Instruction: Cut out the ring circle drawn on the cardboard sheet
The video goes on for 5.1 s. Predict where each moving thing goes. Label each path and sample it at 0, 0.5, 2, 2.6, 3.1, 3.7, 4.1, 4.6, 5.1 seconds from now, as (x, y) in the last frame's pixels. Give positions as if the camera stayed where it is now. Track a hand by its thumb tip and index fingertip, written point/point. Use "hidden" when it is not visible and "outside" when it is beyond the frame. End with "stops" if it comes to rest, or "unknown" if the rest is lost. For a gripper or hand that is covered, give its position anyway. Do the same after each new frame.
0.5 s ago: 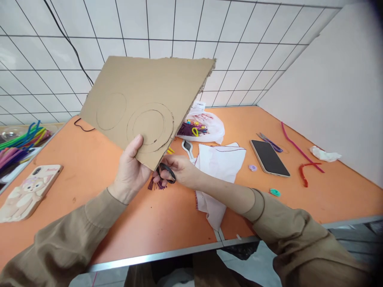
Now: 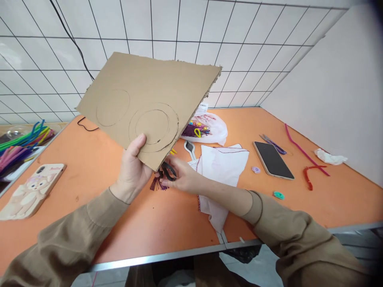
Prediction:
brown cardboard sheet with drawn circles: (148, 100) (81, 89) (148, 116) (142, 115) (146, 118) (153, 115) (175, 108) (173, 120) (159, 116)
black-handled scissors: (166, 169) (160, 168) (159, 178) stops
left hand: (144, 133)/(152, 130) (127, 119)/(126, 109) (151, 151)/(154, 140) (155, 150)/(156, 142) (158, 158)/(163, 154) (153, 162)/(157, 144) (163, 160)/(166, 155) (151, 150)/(151, 153) (137, 145)/(133, 144)
right hand: (157, 185)/(160, 170) (166, 174)/(163, 170) (169, 165)/(167, 166) (169, 163)/(168, 165) (169, 163)/(168, 165) (175, 160)/(171, 163) (176, 151)/(174, 151) (182, 153)/(170, 156) (184, 142)/(178, 135)

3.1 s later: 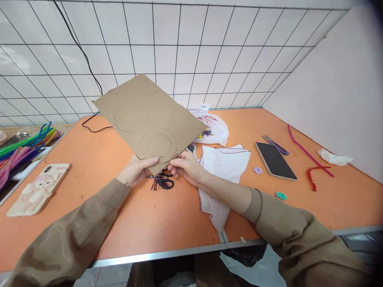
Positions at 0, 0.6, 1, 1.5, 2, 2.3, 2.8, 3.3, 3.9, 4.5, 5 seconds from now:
brown cardboard sheet with drawn circles: (148, 120) (155, 116) (176, 110) (174, 121) (161, 117) (171, 109) (172, 105) (183, 89) (185, 88) (184, 90) (232, 77)
left hand: (159, 158)/(164, 154) (155, 162)/(159, 145) (164, 160)/(168, 155) (153, 150)/(152, 153) (140, 146)/(136, 145) (148, 148)/(147, 149) (147, 149)/(142, 155) (147, 149)/(146, 148) (148, 149)/(145, 145) (150, 148)/(147, 145) (164, 151)/(164, 145)
right hand: (170, 163)/(169, 165) (176, 160)/(172, 163) (177, 152)/(175, 152) (183, 153)/(171, 156) (185, 143)/(180, 136) (177, 153)/(176, 139) (174, 158)/(172, 142) (173, 160)/(173, 142) (172, 163)/(170, 146) (171, 163)/(169, 144) (182, 145)/(184, 133)

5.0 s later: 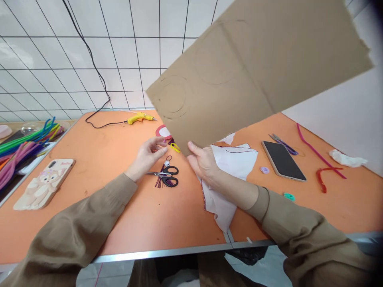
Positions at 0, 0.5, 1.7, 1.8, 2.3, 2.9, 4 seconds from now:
brown cardboard sheet with drawn circles: (245, 70) (258, 66) (255, 70) (254, 69) (251, 71) (251, 70) (220, 83)
red round ornament with tassel: (163, 132) (168, 130) (139, 108) (136, 108) (129, 102) (160, 128) hidden
left hand: (168, 148)/(168, 142) (164, 129)/(157, 126) (137, 118)/(137, 119) (136, 117)/(134, 119) (137, 114)/(135, 116) (158, 137)/(161, 137) (168, 131)/(167, 128)
right hand: (187, 142)/(189, 130) (195, 136)/(198, 129) (194, 137)/(197, 128) (194, 137)/(197, 128) (193, 139)/(196, 129) (193, 139)/(198, 128) (183, 152)/(181, 137)

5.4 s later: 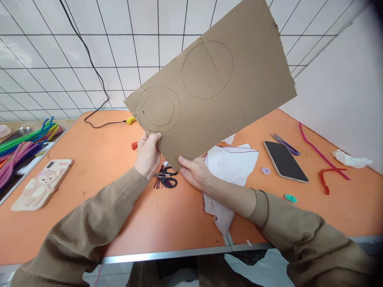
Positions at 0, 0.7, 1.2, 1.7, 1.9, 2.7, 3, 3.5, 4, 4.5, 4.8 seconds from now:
brown cardboard sheet with drawn circles: (215, 86) (217, 84) (215, 81) (216, 82) (214, 83) (156, 111) (153, 114) (142, 121) (142, 116) (122, 114) (130, 117)
purple-handled snips: (287, 144) (287, 144) (287, 144) (287, 144) (287, 144) (287, 144) (287, 144) (269, 144) (242, 144) (195, 143) (188, 136)
left hand: (162, 135)/(160, 130) (167, 132)/(163, 130) (165, 134)/(161, 131) (167, 133)/(163, 130) (166, 134)/(161, 130) (111, 119)/(131, 125) (140, 137)/(141, 129) (141, 145)/(143, 135) (146, 145)/(146, 138) (137, 142)/(132, 131) (139, 143)/(131, 131)
right hand: (179, 156)/(178, 138) (179, 156)/(177, 137) (179, 155)/(180, 136) (179, 155)/(177, 138) (178, 156)/(178, 138) (189, 148)/(183, 133) (195, 128)/(188, 131) (266, 126)/(263, 126) unknown

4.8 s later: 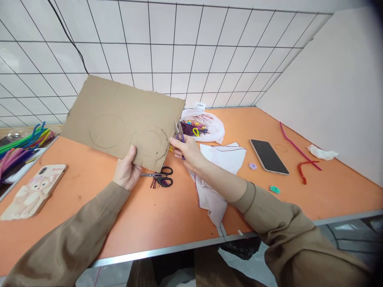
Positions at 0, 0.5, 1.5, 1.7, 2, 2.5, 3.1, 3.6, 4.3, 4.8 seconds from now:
brown cardboard sheet with drawn circles: (126, 121) (115, 114) (110, 120) (105, 117) (98, 114) (117, 127) (120, 126) (111, 129) (116, 134) (116, 133)
purple-handled snips: (180, 136) (177, 137) (170, 148) (169, 152) (170, 152) (168, 154) (173, 156) stops
left hand: (135, 145)/(127, 134) (141, 149)/(131, 136) (132, 145)/(131, 134) (132, 146)/(130, 134) (134, 146)/(128, 134) (128, 146)/(132, 137) (135, 148)/(140, 138) (143, 152)/(140, 141) (143, 153)/(142, 143) (145, 154)/(141, 144)
right hand: (167, 138)/(177, 143) (169, 137)/(172, 143) (173, 143)/(166, 156) (170, 143)/(165, 158) (168, 140)/(166, 157) (170, 147)/(164, 158) (173, 146)/(169, 160) stops

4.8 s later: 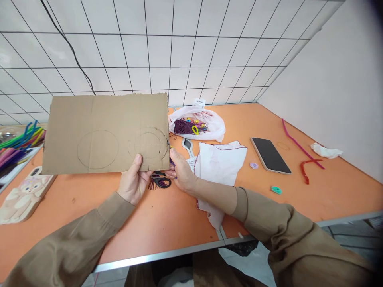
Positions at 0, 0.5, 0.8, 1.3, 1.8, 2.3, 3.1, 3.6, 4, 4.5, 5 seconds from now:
brown cardboard sheet with drawn circles: (109, 132) (110, 131) (109, 131) (109, 132) (108, 129) (107, 128) (104, 123) (104, 124) (89, 125) (94, 126) (87, 121)
purple-handled snips: (171, 157) (172, 157) (172, 156) (173, 157) (174, 157) (173, 156) (173, 156) (171, 157) (164, 161) (167, 154) (169, 156)
left hand: (141, 154)/(137, 143) (143, 155)/(137, 143) (143, 156)/(137, 143) (145, 156)/(143, 145) (145, 155)/(141, 143) (144, 155)/(137, 142) (143, 154)/(134, 140) (138, 151)/(132, 140) (120, 146)/(116, 136) (127, 148)/(120, 139) (136, 151)/(126, 139)
right hand: (170, 145)/(169, 159) (170, 143)/(170, 156) (170, 142)/(171, 156) (170, 144)/(171, 157) (172, 143)/(171, 157) (171, 142)/(172, 155) (172, 143)/(171, 159) (170, 145)/(169, 160) (159, 158)/(163, 162) (168, 148)/(161, 158) (168, 145)/(168, 161)

